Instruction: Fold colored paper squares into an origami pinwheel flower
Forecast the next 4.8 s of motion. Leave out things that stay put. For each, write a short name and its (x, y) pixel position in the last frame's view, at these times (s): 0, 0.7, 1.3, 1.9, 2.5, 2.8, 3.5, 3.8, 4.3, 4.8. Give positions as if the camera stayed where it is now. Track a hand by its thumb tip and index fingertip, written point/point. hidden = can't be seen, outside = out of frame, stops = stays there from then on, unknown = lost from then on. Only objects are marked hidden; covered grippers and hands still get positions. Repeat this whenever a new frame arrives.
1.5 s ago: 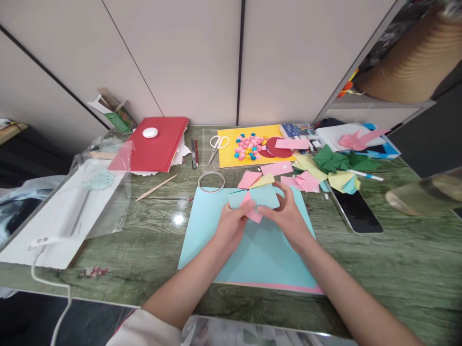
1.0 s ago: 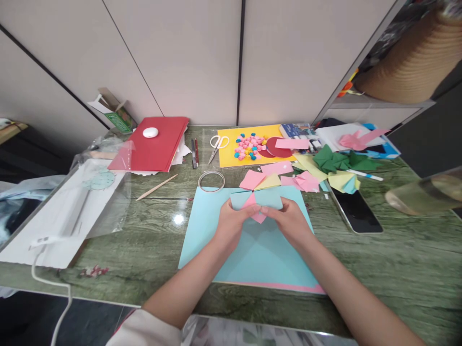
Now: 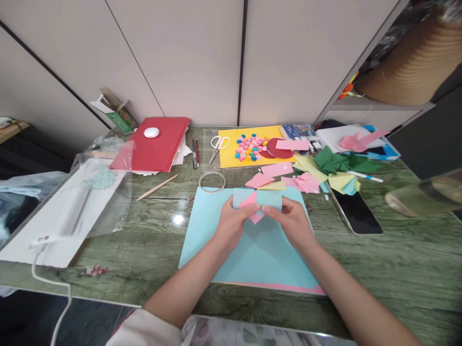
multicolored origami flower: (259, 195) (262, 197) (276, 194) (283, 186) (283, 186) (283, 186) (283, 186) (282, 194) stops
thin white tape roll: (212, 182) (212, 182) (212, 182) (255, 191) (256, 192) (254, 195) (251, 197) (247, 192) (203, 180) (205, 181)
left hand: (261, 205)/(254, 195) (264, 211)/(256, 200) (222, 193)/(220, 186) (260, 206)/(260, 204) (260, 209)/(263, 205) (261, 211)/(264, 206) (259, 214)/(261, 216) (253, 207)/(254, 206) (211, 186)/(213, 181) (264, 207)/(268, 213)
right hand: (263, 209)/(260, 203) (264, 206)/(261, 201) (283, 191)/(293, 204) (273, 207)/(264, 188) (279, 201)/(278, 198) (276, 203)/(267, 198) (268, 209)/(269, 213) (286, 193)/(285, 188) (291, 194)/(299, 169) (291, 192)/(305, 166)

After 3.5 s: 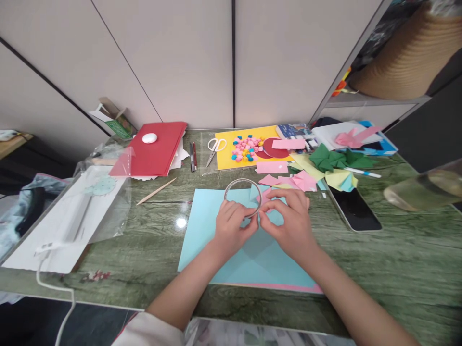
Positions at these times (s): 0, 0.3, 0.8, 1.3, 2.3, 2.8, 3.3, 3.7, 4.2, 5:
multicolored origami flower: (269, 187) (272, 194) (273, 192) (270, 194) (245, 194) stops
thin white tape roll: (243, 198) (238, 193) (198, 183) stops
left hand: (254, 215)/(256, 216) (248, 208)/(249, 207) (207, 189)/(210, 183) (259, 207)/(264, 213) (250, 202)/(249, 203) (247, 203)/(245, 209) (248, 205)/(245, 211) (249, 206)/(241, 220) stops
right hand: (262, 209)/(263, 213) (279, 192)/(278, 188) (286, 194)/(293, 168) (285, 191)/(296, 165) (261, 206)/(257, 204) (255, 212)/(249, 204) (256, 211)/(250, 202) (259, 211)/(252, 203) (260, 213)/(250, 205) (262, 213)/(255, 209)

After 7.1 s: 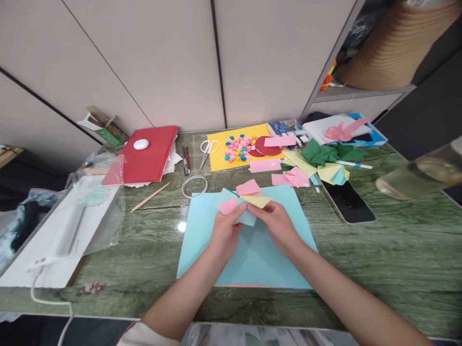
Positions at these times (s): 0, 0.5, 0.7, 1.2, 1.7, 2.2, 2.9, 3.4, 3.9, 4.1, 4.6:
left hand: (246, 204)/(248, 200) (244, 203)/(246, 202) (247, 204)/(247, 204) (239, 199)/(242, 199) (242, 203)/(242, 199) (245, 204)/(245, 198) (247, 208)/(236, 220) (247, 209)/(229, 225) (246, 208)/(229, 223) (247, 208)/(230, 224) (247, 210)/(234, 221)
right hand: (249, 205)/(246, 200) (248, 205)/(243, 199) (249, 205)/(247, 198) (247, 207)/(247, 210) (252, 206)/(249, 201) (253, 206)/(250, 200) (254, 204)/(253, 202) (252, 205)/(254, 205) (253, 205)/(254, 202) (253, 205)/(254, 203) (256, 205)/(256, 208)

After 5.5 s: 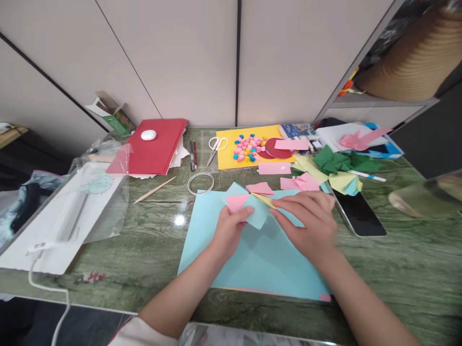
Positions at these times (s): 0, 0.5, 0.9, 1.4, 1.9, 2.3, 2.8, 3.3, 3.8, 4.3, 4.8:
multicolored origami flower: (251, 201) (249, 202) (250, 206) (250, 206) (250, 206) (250, 205) (251, 204) (245, 199) (247, 198) (258, 197) (261, 194)
left hand: (255, 207)/(255, 204) (249, 205)/(245, 214) (252, 206)/(251, 208) (252, 207)/(250, 212) (253, 205)/(253, 207) (252, 205)/(252, 207) (250, 204)/(251, 203) (244, 200)/(245, 200) (250, 204)/(250, 195) (260, 212)/(253, 197) (262, 214)/(254, 195)
right hand: (274, 209)/(273, 205) (265, 215)/(262, 216) (264, 223)/(256, 221) (263, 224)/(254, 224) (262, 222)/(254, 220) (259, 222)/(252, 221) (258, 219)/(250, 219) (259, 231)/(249, 222) (271, 210)/(279, 190) (264, 208)/(274, 185) (266, 206)/(273, 189)

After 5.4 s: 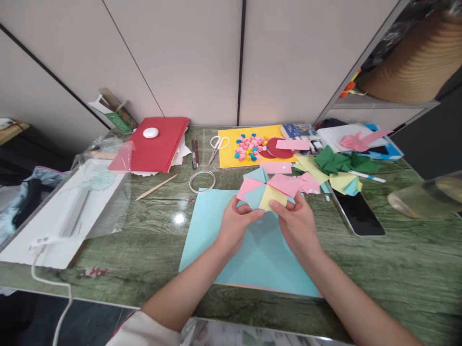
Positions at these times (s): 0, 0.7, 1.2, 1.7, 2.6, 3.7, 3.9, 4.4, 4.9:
multicolored origami flower: (266, 189) (257, 193) (259, 195) (266, 194) (266, 194) (266, 194) (265, 197) (267, 196) (271, 196)
thin white tape roll: (202, 182) (203, 180) (215, 176) (266, 195) (246, 197) (247, 199) (265, 215) (176, 184) (178, 183)
left hand: (265, 211)/(254, 196) (214, 191)/(213, 182) (220, 187)/(222, 185) (264, 216)/(263, 213) (259, 214)/(255, 220) (258, 217)/(255, 224) (269, 231)/(266, 236) (192, 184)/(193, 181) (264, 209)/(269, 212)
right hand: (272, 201)/(280, 186) (269, 200)/(268, 192) (280, 200)/(279, 199) (275, 213)/(276, 188) (273, 210)/(269, 210) (268, 212)/(269, 214) (273, 203)/(272, 204) (283, 195)/(285, 173) (288, 201)/(293, 186)

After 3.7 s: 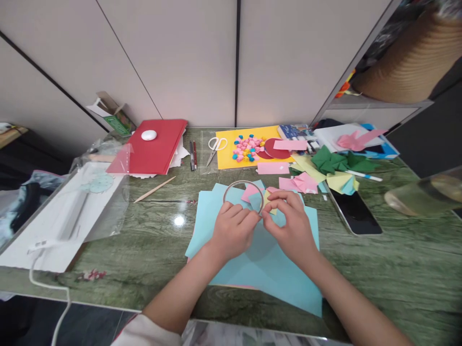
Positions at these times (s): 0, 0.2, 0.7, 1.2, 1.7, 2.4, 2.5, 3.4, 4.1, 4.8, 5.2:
multicolored origami flower: (261, 194) (262, 197) (264, 197) (267, 196) (250, 195) (251, 198) (250, 198) (249, 199) (249, 206) (255, 198) (259, 203)
thin white tape roll: (243, 200) (260, 215) (174, 186) stops
left hand: (255, 217)/(253, 225) (266, 231)/(263, 237) (190, 185)/(192, 182) (261, 210)/(266, 213) (248, 201)/(248, 198) (251, 204)/(249, 201) (252, 205)/(249, 200) (253, 205)/(248, 196) (253, 207)/(247, 202) (256, 209)/(256, 202) (258, 210)/(258, 203)
right hand: (265, 212)/(266, 215) (270, 204)/(270, 205) (280, 195)/(282, 174) (284, 201)/(288, 187) (264, 218)/(256, 216) (266, 207)/(259, 205) (266, 208)/(258, 205) (269, 213)/(258, 212) (268, 211)/(259, 208) (258, 208)/(257, 201) (263, 206)/(260, 200)

